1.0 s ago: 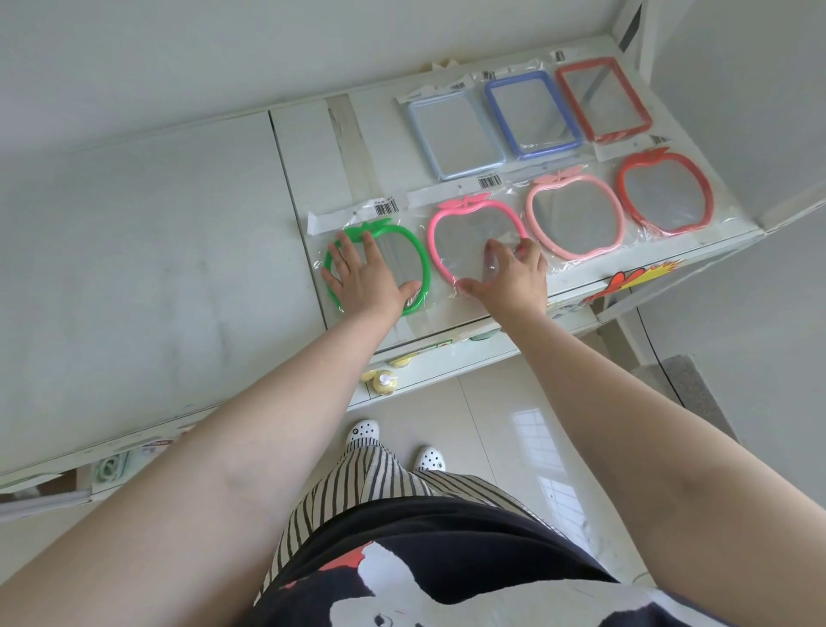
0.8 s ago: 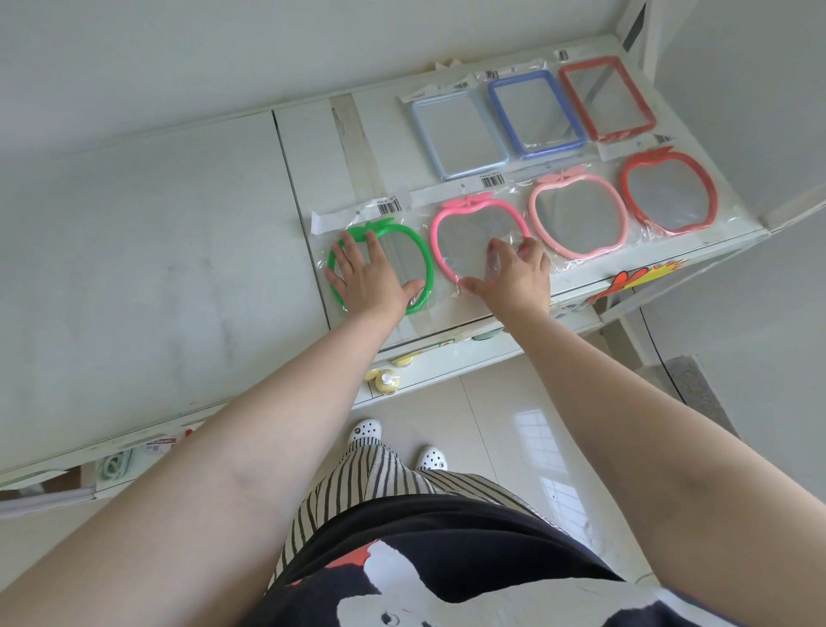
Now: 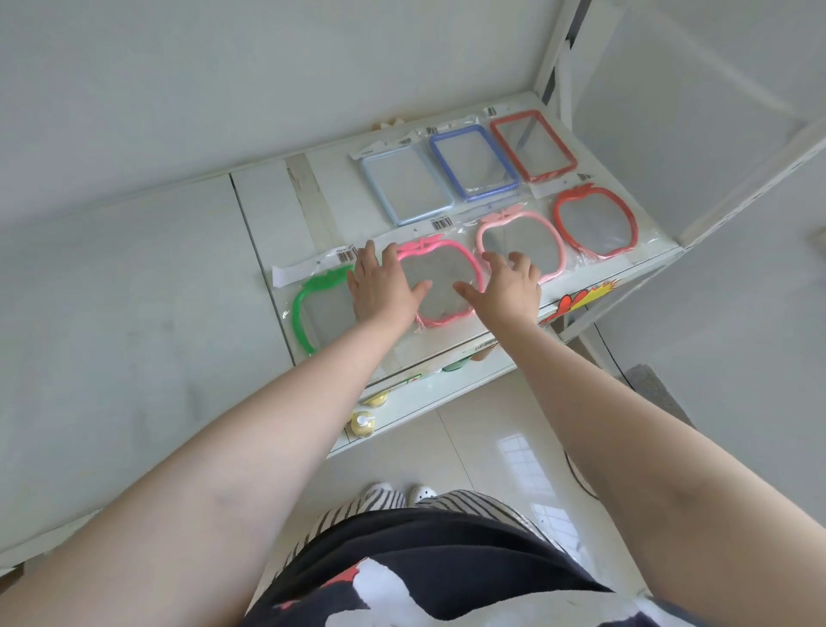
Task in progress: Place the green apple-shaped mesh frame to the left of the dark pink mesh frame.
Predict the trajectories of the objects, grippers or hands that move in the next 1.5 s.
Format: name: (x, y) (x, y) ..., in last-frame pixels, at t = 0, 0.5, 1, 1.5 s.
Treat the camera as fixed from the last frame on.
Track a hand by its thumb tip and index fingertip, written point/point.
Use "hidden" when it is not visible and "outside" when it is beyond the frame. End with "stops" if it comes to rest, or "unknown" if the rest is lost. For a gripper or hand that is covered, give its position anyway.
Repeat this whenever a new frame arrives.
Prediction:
left hand: (425, 278)/(390, 244) (517, 253)/(484, 218) (527, 266)/(496, 220) (527, 266)/(495, 221)
right hand: (458, 278)/(489, 250) (563, 234)/(585, 212) (570, 234)/(581, 219) (570, 235)/(582, 219)

